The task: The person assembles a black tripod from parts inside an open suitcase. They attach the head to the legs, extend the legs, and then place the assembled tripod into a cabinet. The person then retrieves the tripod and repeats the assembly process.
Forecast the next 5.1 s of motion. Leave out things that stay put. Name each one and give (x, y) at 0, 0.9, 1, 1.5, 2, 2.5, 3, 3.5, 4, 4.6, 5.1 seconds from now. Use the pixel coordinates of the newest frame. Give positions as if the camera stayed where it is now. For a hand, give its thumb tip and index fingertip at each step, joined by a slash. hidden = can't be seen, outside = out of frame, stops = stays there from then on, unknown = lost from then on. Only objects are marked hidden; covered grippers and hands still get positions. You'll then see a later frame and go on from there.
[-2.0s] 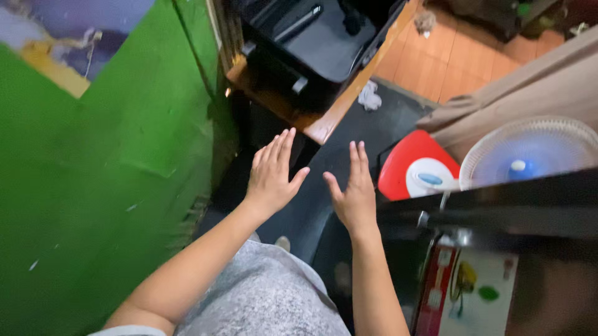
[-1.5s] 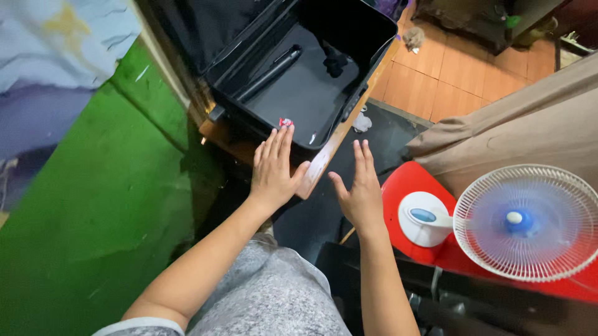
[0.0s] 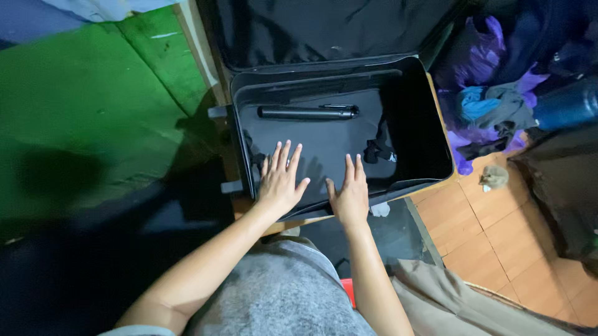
black folded selfie-stick tripod: (308, 112) (308, 112) (308, 112) (312, 121) (337, 127) (352, 150) (372, 149) (363, 154) (348, 155) (344, 167) (369, 163)
left hand: (307, 180)/(298, 144) (327, 144)/(308, 114) (320, 143)/(304, 113) (319, 148)/(301, 117) (323, 156)/(317, 119) (342, 161)/(329, 145) (364, 161)/(346, 153) (359, 168)/(339, 164) (342, 166)/(325, 154) (345, 182)/(347, 153) (347, 179)/(339, 163)
right hand: (329, 180)/(350, 154) (351, 139)/(358, 105) (349, 135)/(349, 103) (347, 128)/(342, 113) (370, 142)/(374, 123) (384, 152)/(391, 121) (375, 168)/(375, 130) (366, 175)/(356, 143) (340, 183)/(334, 149) (358, 175)/(360, 156) (378, 175)/(376, 152)

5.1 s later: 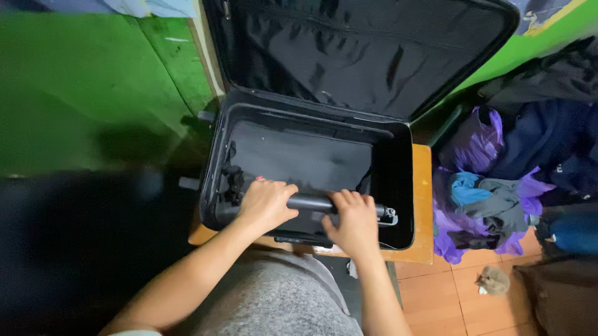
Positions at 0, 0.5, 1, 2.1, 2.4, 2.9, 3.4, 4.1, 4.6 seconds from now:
black folded selfie-stick tripod: (317, 203) (310, 198) (297, 193) (335, 180) (338, 187) (320, 184) (301, 190) (291, 204) (304, 207)
left hand: (295, 213)/(293, 195) (288, 211)/(282, 192) (278, 206)/(275, 185) (314, 226)/(310, 208) (312, 226)/(310, 207) (304, 230)/(297, 215) (270, 225)/(273, 204) (258, 215)/(275, 195) (295, 212)/(302, 197)
right hand: (324, 219)/(328, 195) (333, 208)/(337, 181) (313, 209)/(321, 180) (323, 219)/(331, 181) (339, 215)/(343, 181) (314, 234)/(304, 205) (305, 212)/(316, 178) (321, 208)/(317, 185) (338, 222)/(343, 204)

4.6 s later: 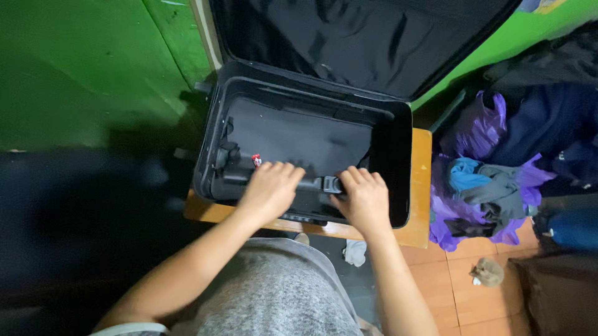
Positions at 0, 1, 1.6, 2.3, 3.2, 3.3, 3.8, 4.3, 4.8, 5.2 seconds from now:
black folded selfie-stick tripod: (299, 183) (306, 179) (284, 159) (304, 151) (316, 173) (317, 171) (281, 165) (277, 169) (283, 170) (313, 173)
left hand: (290, 188)/(298, 173) (303, 193)/(299, 158) (278, 170)/(278, 148) (300, 161)/(293, 139) (316, 185)/(308, 162) (305, 183)/(297, 159) (270, 176)/(276, 151) (254, 180)/(251, 168) (255, 188)/(260, 172) (288, 180)/(291, 145)
right hand: (333, 199)/(339, 180) (334, 191)/(339, 172) (370, 158)/(372, 152) (346, 162)/(364, 133) (325, 186)/(328, 164) (328, 184)/(333, 164) (287, 179)/(286, 149) (258, 193)/(258, 153) (282, 181)/(288, 149) (309, 183)/(323, 164)

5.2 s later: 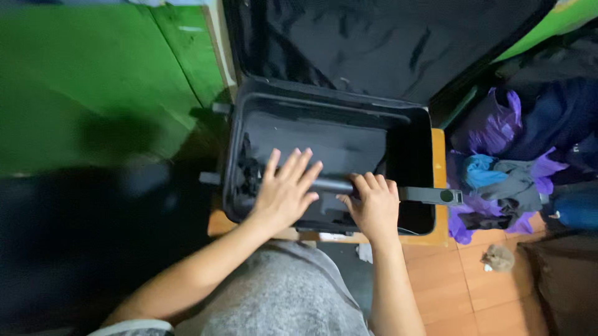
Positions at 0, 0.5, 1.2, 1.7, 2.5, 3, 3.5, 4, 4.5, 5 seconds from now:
black folded selfie-stick tripod: (342, 187) (364, 193) (363, 194) (342, 181) (308, 179) (316, 186) (335, 193) (323, 196) (308, 178) (327, 177)
left hand: (317, 195)/(318, 161) (337, 187)/(324, 162) (345, 207)/(341, 182) (337, 196)/(319, 182) (290, 191)/(280, 182) (305, 196)/(295, 179) (317, 215)/(312, 190) (298, 217)/(289, 198) (279, 203)/(269, 184) (295, 200)/(287, 193)
right hand: (339, 197)/(351, 177) (357, 204)/(369, 187) (364, 206)/(370, 188) (345, 206)/(345, 173) (308, 195)/(317, 157) (318, 205)/(321, 171) (359, 200)/(362, 180) (323, 215)/(320, 179) (313, 193)/(327, 159) (324, 204)/(332, 169)

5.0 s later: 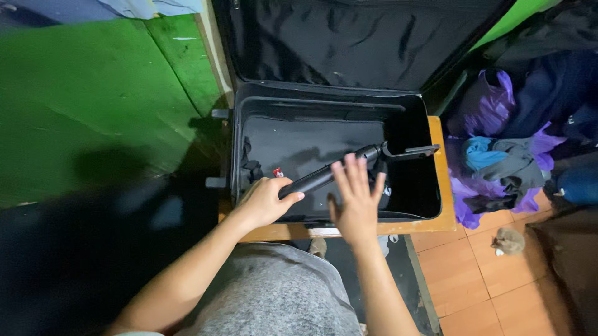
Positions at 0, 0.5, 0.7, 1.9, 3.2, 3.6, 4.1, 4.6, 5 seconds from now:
black folded selfie-stick tripod: (332, 172) (374, 172) (377, 171) (320, 190) (358, 183) (332, 179) (322, 183) (341, 177) (351, 177)
left hand: (302, 197)/(294, 191) (340, 201)/(325, 204) (348, 203)/(334, 211) (294, 205)/(290, 182) (339, 199)/(333, 177) (306, 188)/(281, 156) (308, 208)/(305, 165) (320, 191)/(316, 170) (336, 198)/(322, 187)
right hand: (331, 199)/(336, 163) (353, 211)/(349, 178) (373, 196)/(377, 163) (321, 205)/(315, 178) (358, 193)/(358, 175) (333, 192)/(334, 171) (319, 196)/(323, 174) (327, 206)/(324, 170) (355, 203)/(346, 171)

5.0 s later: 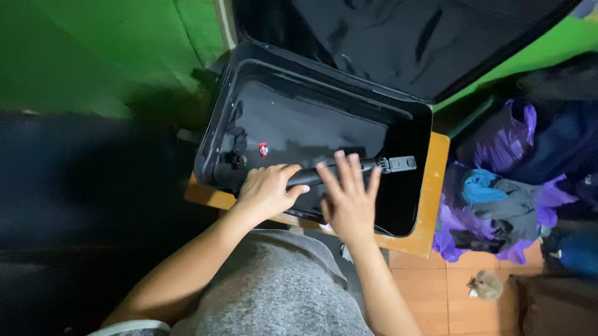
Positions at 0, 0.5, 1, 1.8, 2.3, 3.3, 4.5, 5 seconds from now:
black folded selfie-stick tripod: (329, 173) (321, 169) (290, 163) (316, 176) (328, 184) (299, 173) (329, 174) (333, 175)
left hand: (306, 190)/(296, 174) (294, 189)/(284, 174) (267, 175)/(264, 154) (303, 200)/(315, 162) (330, 208)/(328, 169) (270, 185)/(260, 165) (293, 187)/(280, 168) (298, 191)/(284, 168)
right hand: (326, 200)/(324, 164) (338, 175)/(353, 137) (294, 185)/(298, 149) (313, 189)/(324, 164) (328, 197)/(334, 172) (296, 188)/(294, 159) (322, 206)/(329, 169) (355, 193)/(377, 157)

